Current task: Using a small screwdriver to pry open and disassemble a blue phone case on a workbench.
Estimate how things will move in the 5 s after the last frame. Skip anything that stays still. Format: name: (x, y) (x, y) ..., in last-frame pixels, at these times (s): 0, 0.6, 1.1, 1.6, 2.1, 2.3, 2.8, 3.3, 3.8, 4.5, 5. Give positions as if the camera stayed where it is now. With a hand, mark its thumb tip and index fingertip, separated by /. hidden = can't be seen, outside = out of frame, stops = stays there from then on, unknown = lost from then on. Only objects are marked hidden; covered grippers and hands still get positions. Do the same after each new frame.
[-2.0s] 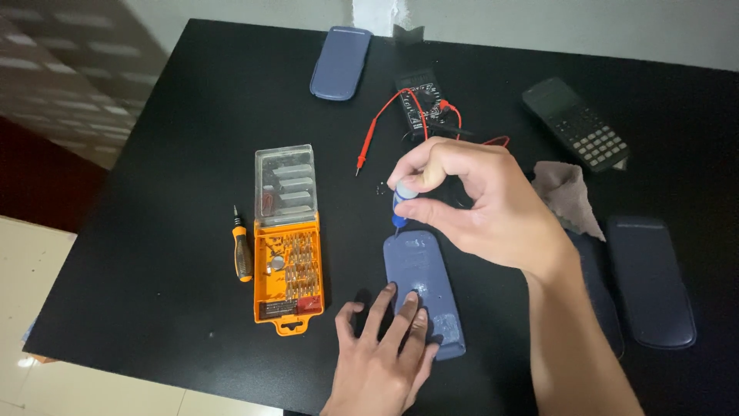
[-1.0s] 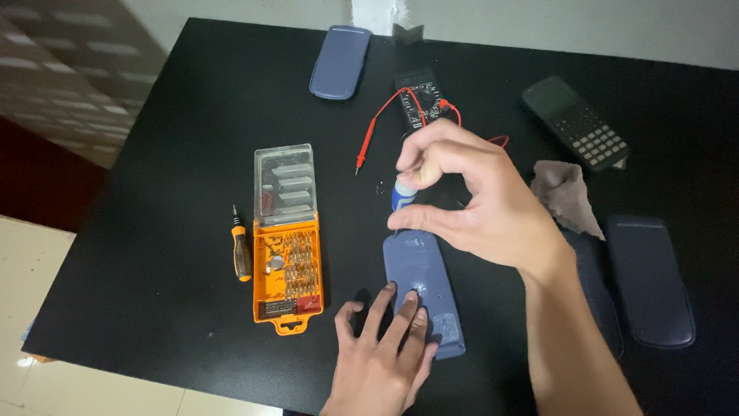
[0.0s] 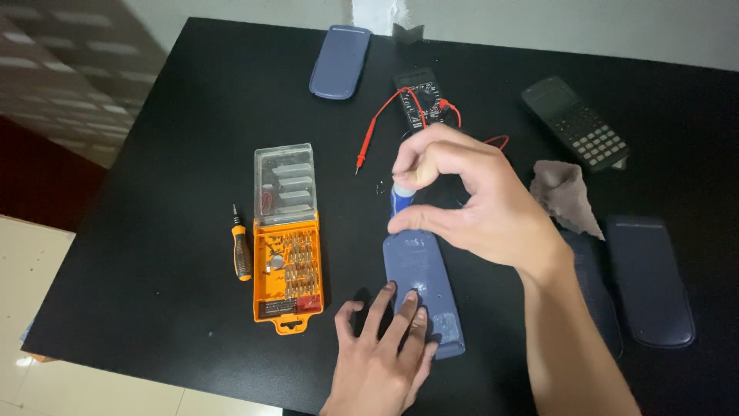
right hand: (391, 225)/(416, 199) (396, 212)/(411, 202) (395, 214)/(410, 208) (393, 222)/(415, 204) (402, 206)/(418, 210) (399, 213)/(421, 210) (397, 208)/(419, 209) (395, 220)/(423, 202) (400, 206)/(423, 209) (399, 211)/(433, 203) (403, 202)/(417, 200)

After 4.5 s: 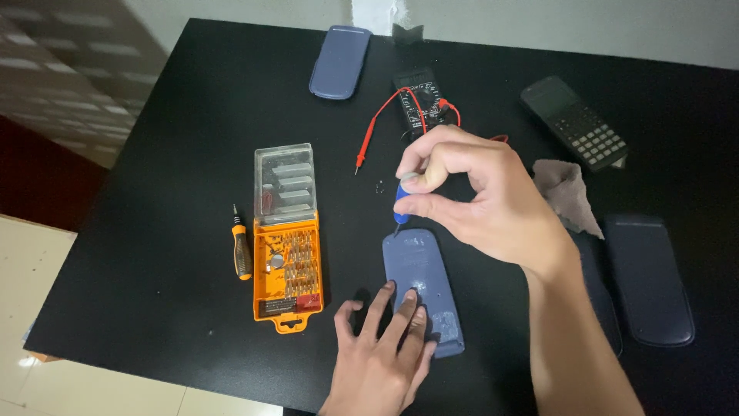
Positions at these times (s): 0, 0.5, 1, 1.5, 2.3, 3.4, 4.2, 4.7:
right hand: (398, 210)/(431, 201) (402, 200)/(416, 199) (404, 206)/(418, 204) (400, 208)/(425, 208) (399, 208)/(421, 204) (397, 211)/(423, 206) (398, 213)/(414, 202) (398, 206)/(396, 199)

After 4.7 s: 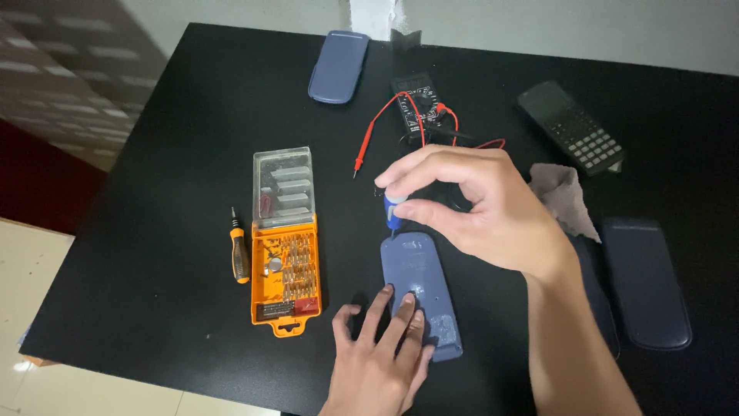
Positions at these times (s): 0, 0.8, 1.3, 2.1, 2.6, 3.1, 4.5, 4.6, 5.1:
left hand: (432, 352)/(420, 321) (432, 352)/(420, 322) (432, 353)/(419, 321) (433, 354)/(419, 321) (433, 352)/(420, 321) (392, 269)/(376, 224) (406, 216)/(398, 207) (410, 218)/(400, 202) (400, 221)/(399, 201)
right hand: (395, 209)/(392, 202) (396, 206)/(402, 210) (394, 217)/(415, 219) (396, 216)/(423, 208) (399, 209)/(418, 211) (397, 216)/(423, 218) (401, 199)/(392, 167) (399, 202)/(397, 173) (403, 195)/(387, 180)

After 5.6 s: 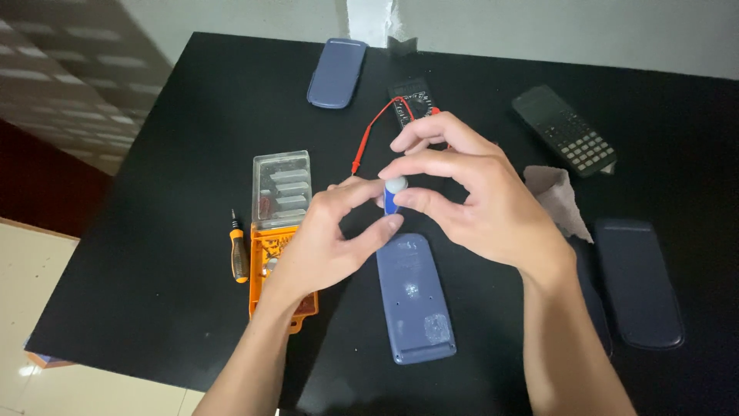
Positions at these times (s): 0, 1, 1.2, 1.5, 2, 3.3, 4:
blue-handled screwdriver: (391, 208) (385, 200) (381, 195) (380, 193) (379, 193) (289, 145) (284, 148)
left hand: (400, 220)/(399, 200) (393, 208)/(390, 198) (388, 203)/(389, 195) (389, 200)/(389, 192) (387, 200)/(388, 190) (273, 134)/(284, 140) (267, 134)/(282, 143)
right hand: (397, 195)/(384, 180) (383, 183)/(372, 162) (379, 185)/(376, 154) (377, 181)/(374, 153) (375, 179)/(371, 151) (367, 185)/(371, 169) (383, 183)/(385, 179)

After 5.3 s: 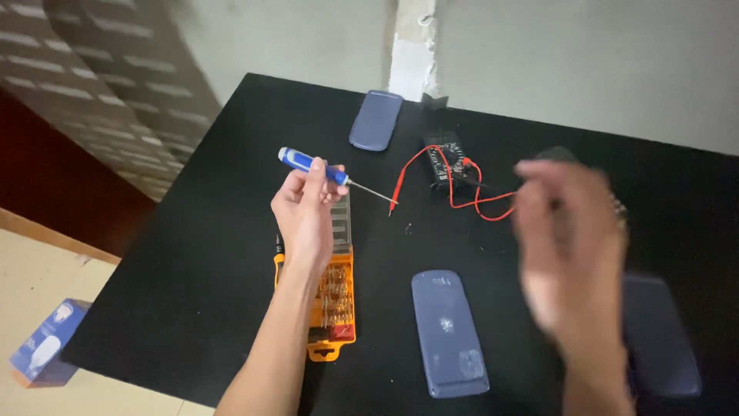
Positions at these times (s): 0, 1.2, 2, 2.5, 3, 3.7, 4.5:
blue-handled screwdriver: (331, 174) (395, 228) (400, 232) (406, 238) (418, 243) (407, 239) (428, 250)
blue plastic device case with screw holes: (449, 333) (463, 297) stops
left hand: (319, 161)/(331, 173) (404, 224)/(403, 210) (408, 229)/(407, 215) (415, 239)/(413, 229) (429, 249)/(421, 240) (429, 235)/(399, 225) (436, 238)/(427, 225)
right hand: (501, 209)/(507, 176) (423, 317)/(422, 273) stops

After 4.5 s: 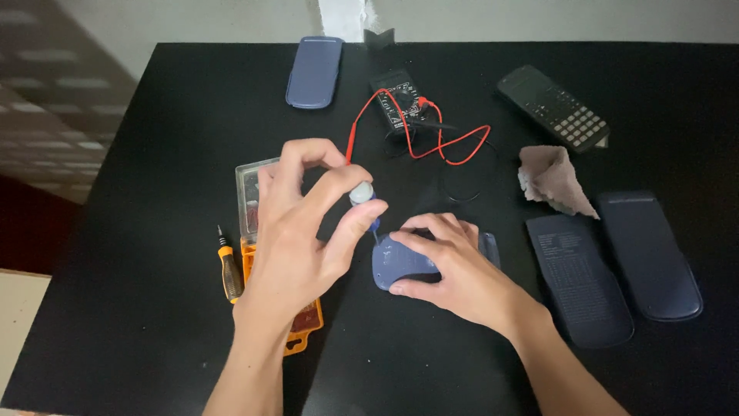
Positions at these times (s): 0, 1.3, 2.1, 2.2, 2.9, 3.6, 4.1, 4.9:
left hand: (376, 200)/(367, 186) (358, 197)/(372, 181) (375, 211)/(371, 170) (358, 202)/(375, 173) (390, 203)/(350, 196) (397, 211)/(344, 199) (359, 191)/(372, 189) (355, 196)/(375, 190)
right hand: (395, 291)/(390, 242) (353, 223)/(355, 206) (361, 225)/(363, 209) (361, 226)/(361, 205) (364, 230)/(363, 214) (362, 231)/(362, 216) (358, 236)/(360, 204) (361, 231)/(360, 211)

